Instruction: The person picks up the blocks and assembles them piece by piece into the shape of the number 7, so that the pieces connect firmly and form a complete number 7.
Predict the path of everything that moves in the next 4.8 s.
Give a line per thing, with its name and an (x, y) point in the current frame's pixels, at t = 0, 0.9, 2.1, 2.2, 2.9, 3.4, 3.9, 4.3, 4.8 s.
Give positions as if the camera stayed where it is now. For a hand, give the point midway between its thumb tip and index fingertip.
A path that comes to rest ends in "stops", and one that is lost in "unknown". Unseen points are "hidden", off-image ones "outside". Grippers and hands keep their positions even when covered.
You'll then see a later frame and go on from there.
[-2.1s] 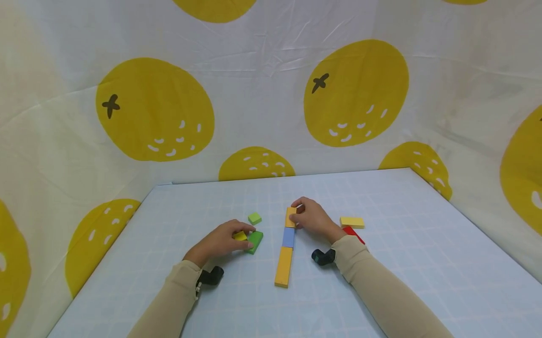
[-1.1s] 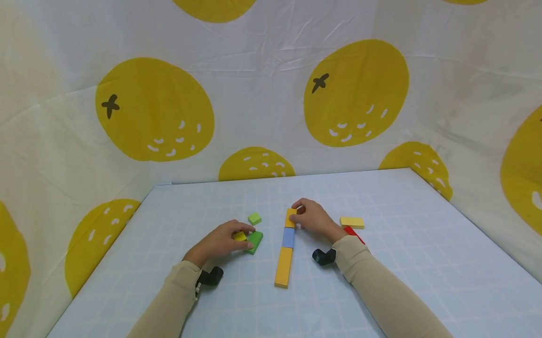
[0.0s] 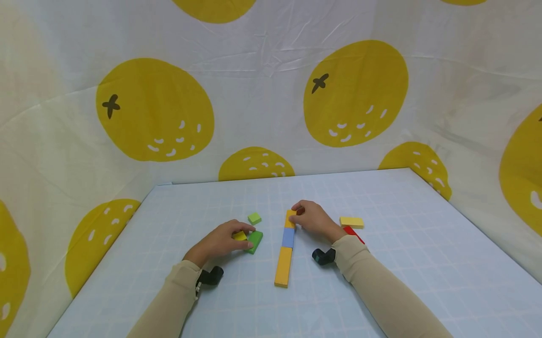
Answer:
left hand: (253, 241) (252, 240) (252, 241) (253, 241) (253, 242) (253, 241) (254, 238) (253, 233) (255, 230)
right hand: (290, 216) (291, 217) (323, 205) (328, 205) (357, 207) (354, 215) (353, 220) stops

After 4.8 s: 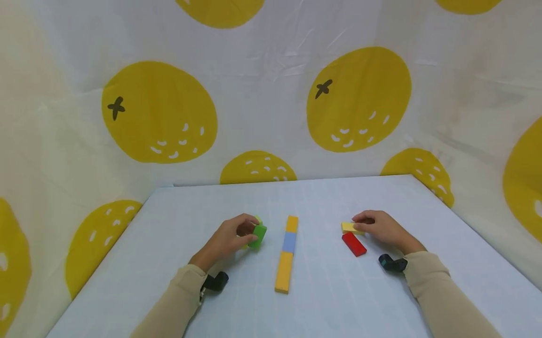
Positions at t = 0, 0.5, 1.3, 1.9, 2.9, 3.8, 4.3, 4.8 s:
green rectangular block: (257, 236) (264, 235) (275, 223) (277, 218) (280, 212) (285, 205) (289, 203) (290, 205)
left hand: (257, 233) (264, 230) (278, 218) (278, 213) (279, 207) (284, 201) (287, 198) (288, 200)

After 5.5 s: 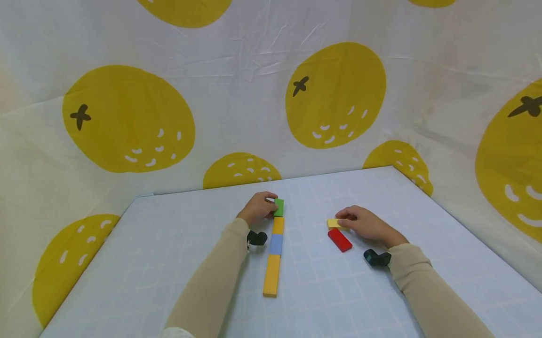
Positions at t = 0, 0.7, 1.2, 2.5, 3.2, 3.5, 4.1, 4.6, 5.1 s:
left hand: (277, 204) (278, 205) (278, 206) (277, 209) (274, 215) (273, 222) (269, 239) (270, 251) (273, 255)

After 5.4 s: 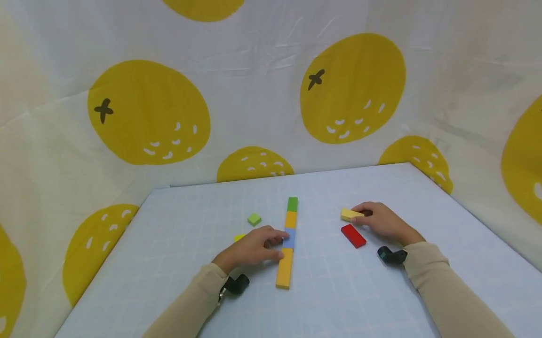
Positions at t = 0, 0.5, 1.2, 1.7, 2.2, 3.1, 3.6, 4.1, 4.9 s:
pale yellow rectangular block: (352, 216) (352, 216) (345, 203) (330, 199) (316, 194) (302, 190) (294, 190) (289, 193) (289, 194)
right hand: (353, 219) (353, 217) (345, 205) (330, 202) (317, 195) (301, 190) (294, 191) (288, 193) (287, 194)

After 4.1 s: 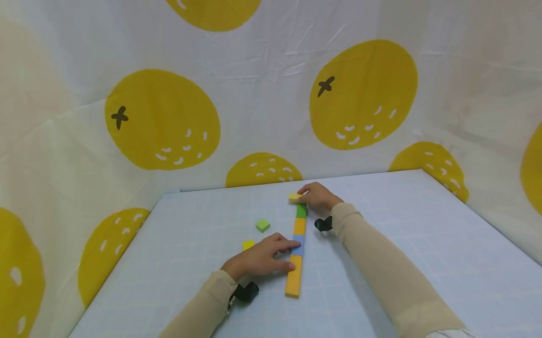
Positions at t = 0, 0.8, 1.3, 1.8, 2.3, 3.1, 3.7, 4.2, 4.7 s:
right hand: (297, 199) (295, 200) (296, 200) (299, 199) (301, 198) (302, 198) (301, 199) (303, 196) (316, 194)

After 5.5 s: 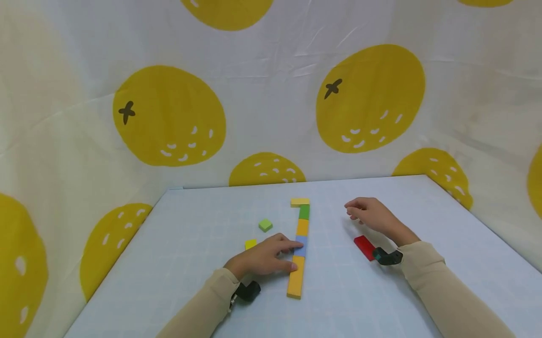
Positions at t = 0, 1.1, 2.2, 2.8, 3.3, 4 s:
red rectangular block: (366, 248) (366, 247) (345, 226) (326, 208) (322, 209) (316, 203)
right hand: (347, 210) (357, 244) (342, 221) (324, 206) (320, 207) (314, 202)

